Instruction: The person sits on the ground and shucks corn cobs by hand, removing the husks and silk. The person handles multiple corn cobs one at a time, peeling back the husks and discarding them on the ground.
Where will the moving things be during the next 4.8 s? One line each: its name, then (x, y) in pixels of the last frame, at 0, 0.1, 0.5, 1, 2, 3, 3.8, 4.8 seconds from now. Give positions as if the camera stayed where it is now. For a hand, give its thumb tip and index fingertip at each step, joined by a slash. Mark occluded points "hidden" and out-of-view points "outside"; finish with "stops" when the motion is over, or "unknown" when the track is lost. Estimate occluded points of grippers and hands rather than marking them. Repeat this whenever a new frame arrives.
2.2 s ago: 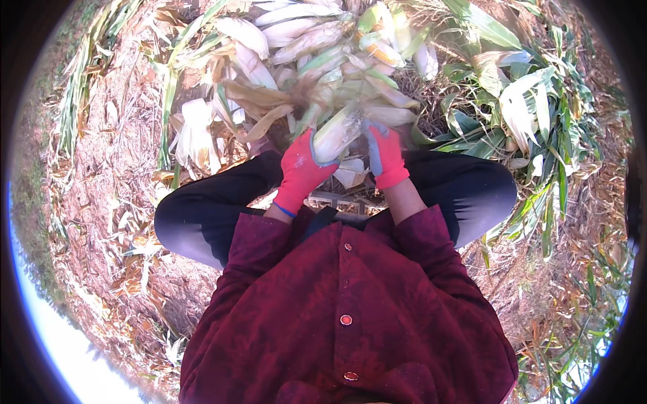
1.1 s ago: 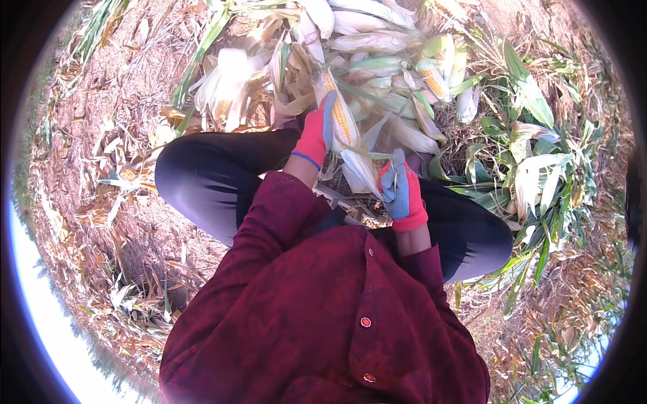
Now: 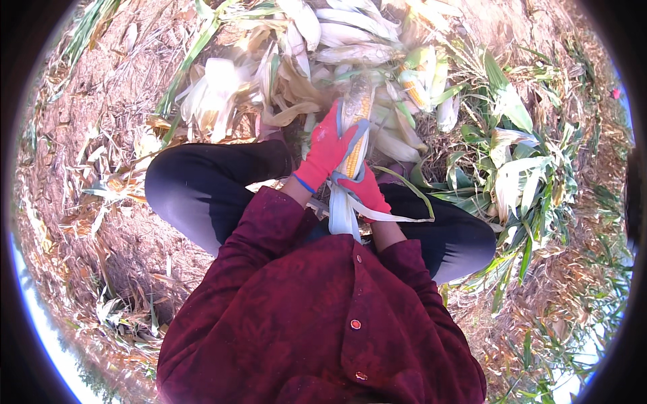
corn cob with husk: (356, 133) (360, 131) (362, 134) (368, 131) (361, 125) (384, 143) (301, 103) (351, 150)
left hand: (355, 127)/(339, 101) (350, 124)/(341, 101) (340, 122)/(339, 109) (363, 134)/(350, 106) (363, 145)/(358, 118) (360, 150)/(354, 119) (276, 88)/(280, 74) (362, 174)/(371, 117)
right hand: (337, 179)/(344, 154) (335, 182)/(341, 158) (336, 186)/(337, 167) (339, 181)/(345, 164) (354, 169)/(359, 144) (431, 154)/(417, 149) (440, 150)/(433, 170) (409, 133)/(367, 118)

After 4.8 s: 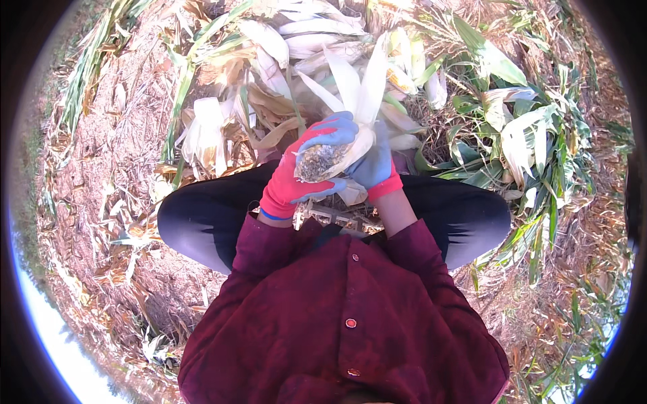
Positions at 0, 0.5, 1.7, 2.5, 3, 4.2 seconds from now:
corn cob with husk: (332, 154) (295, 126) (312, 134) (327, 138) (318, 130) (313, 132)
left hand: (342, 175)/(336, 119) (316, 137)/(302, 115) (312, 131)/(284, 105) (291, 128)/(297, 117) (320, 131)/(286, 103) (313, 131)/(292, 105)
right hand: (389, 122)/(346, 118) (339, 151)/(327, 163) (314, 192)/(319, 178) (314, 198)/(318, 180) (320, 190)/(326, 177) (319, 189)/(324, 175)

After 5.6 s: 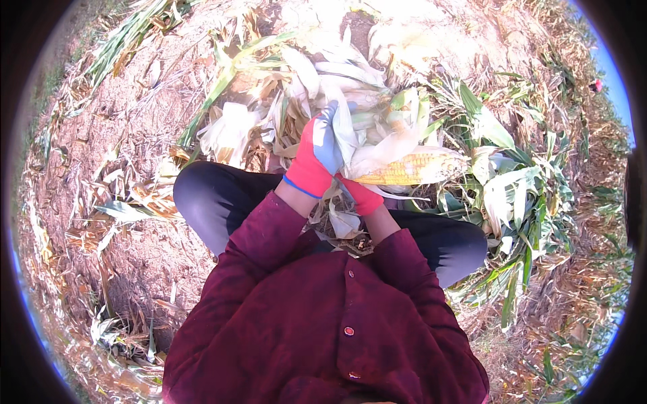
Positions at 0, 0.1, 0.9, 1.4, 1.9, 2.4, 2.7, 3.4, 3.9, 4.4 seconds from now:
corn cob with husk: (406, 167) (415, 173) (411, 90) (396, 63) (389, 65) (369, 66) (379, 80) (447, 90) (449, 85) (378, 113)
left hand: (333, 103)/(354, 104) (341, 88)/(364, 91) (383, 70)/(382, 28) (388, 75)/(378, 33) (367, 58)/(368, 37) (358, 38)/(356, 28) (347, 40)/(355, 42) (329, 34)/(345, 37) (327, 27)/(362, 51) (381, 83)/(400, 105)
right hand: (335, 171)/(340, 158) (344, 156)/(349, 145) (369, 108)/(368, 96) (342, 108)/(340, 99) (349, 105)/(351, 98) (348, 117)/(352, 111) (336, 123)/(338, 114) (376, 83)/(370, 78) (422, 93)/(427, 84) (414, 86)/(430, 66)

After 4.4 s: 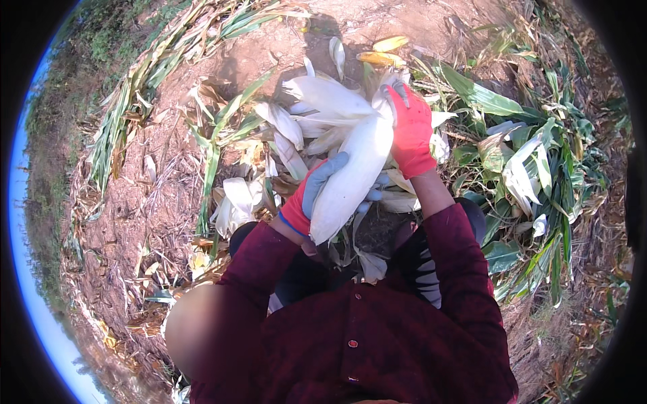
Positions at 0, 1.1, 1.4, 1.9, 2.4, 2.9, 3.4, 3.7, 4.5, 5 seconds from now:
corn cob with husk: (354, 174) (317, 152) (323, 152) (321, 147) (309, 138) (313, 144) (314, 153) (316, 154) (328, 156) (348, 180)
left hand: (339, 152)/(373, 157) (313, 129)/(328, 132) (318, 128)/(335, 131) (299, 120)/(317, 119) (302, 126)/(302, 114) (284, 118)/(303, 113) (297, 129)/(314, 128) (300, 131)/(314, 133) (311, 125)/(337, 120) (351, 169)/(364, 158)
right hand: (385, 116)/(392, 86) (342, 193)/(324, 176) (345, 197)/(333, 183) (351, 173)/(351, 174) (335, 185)/(337, 199) (340, 174)/(336, 151) (337, 185)/(333, 173) (339, 185)/(334, 176) (399, 121)/(391, 120) (491, 90)/(489, 83)

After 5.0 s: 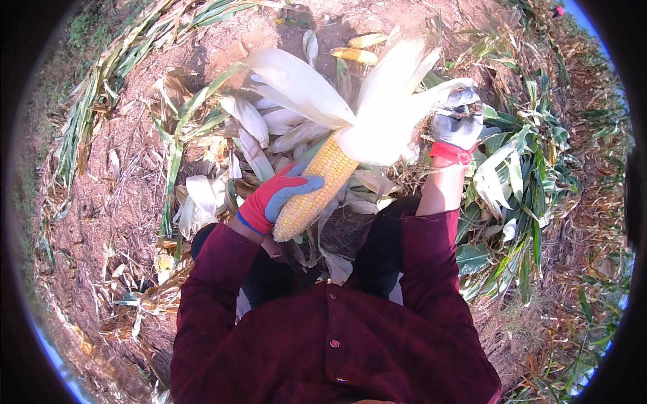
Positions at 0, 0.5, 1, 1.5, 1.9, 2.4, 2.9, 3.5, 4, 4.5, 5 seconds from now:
corn cob with husk: (315, 187) (289, 160) (312, 186) (274, 121) (330, 118) (353, 141) (353, 154) (363, 153) (356, 138) (322, 132) (319, 154)
left hand: (320, 178)/(334, 163) (285, 137)/(305, 139) (307, 182)/(325, 169) (265, 111)/(273, 97) (326, 155)/(305, 113) (342, 175)/(345, 160) (319, 164)/(321, 155) (249, 111)/(258, 117) (303, 155)/(312, 153) (312, 137)/(327, 135) (312, 138)/(332, 140)
right hand: (475, 100)/(473, 92) (366, 104)/(379, 81) (414, 85)/(402, 81) (318, 146)/(330, 113) (317, 127)/(332, 110) (397, 101)/(369, 90) (401, 100)/(371, 89) (410, 102)/(381, 87) (410, 95)/(384, 87) (332, 117)/(338, 90) (348, 106)/(331, 101)

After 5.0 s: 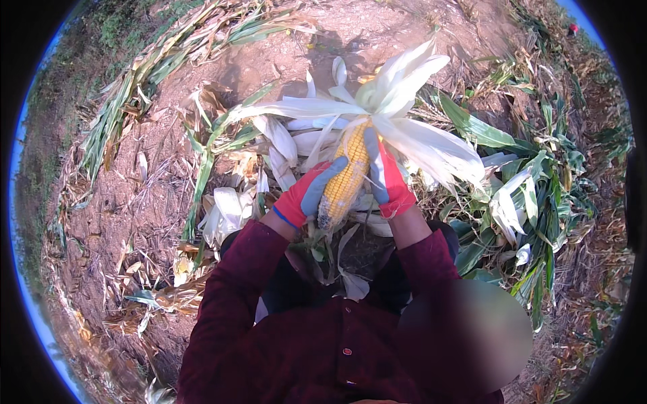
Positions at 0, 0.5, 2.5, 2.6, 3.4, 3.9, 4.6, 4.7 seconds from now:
corn cob with husk: (345, 174) (314, 144) (337, 202) (331, 199) (313, 162) (324, 160) (329, 172) (333, 175)
left hand: (340, 159)/(357, 162) (281, 122)/(303, 112) (343, 175)/(350, 160) (337, 167)/(344, 154) (285, 128)/(297, 122) (308, 135)/(329, 132) (343, 184)/(338, 152) (347, 187)/(343, 157)
right hand: (372, 131)/(357, 126) (317, 181)/(334, 156) (430, 116)/(427, 124) (444, 117)/(439, 117) (315, 195)/(313, 180) (331, 188)/(320, 183) (336, 169)/(341, 129) (338, 169)/(343, 128)

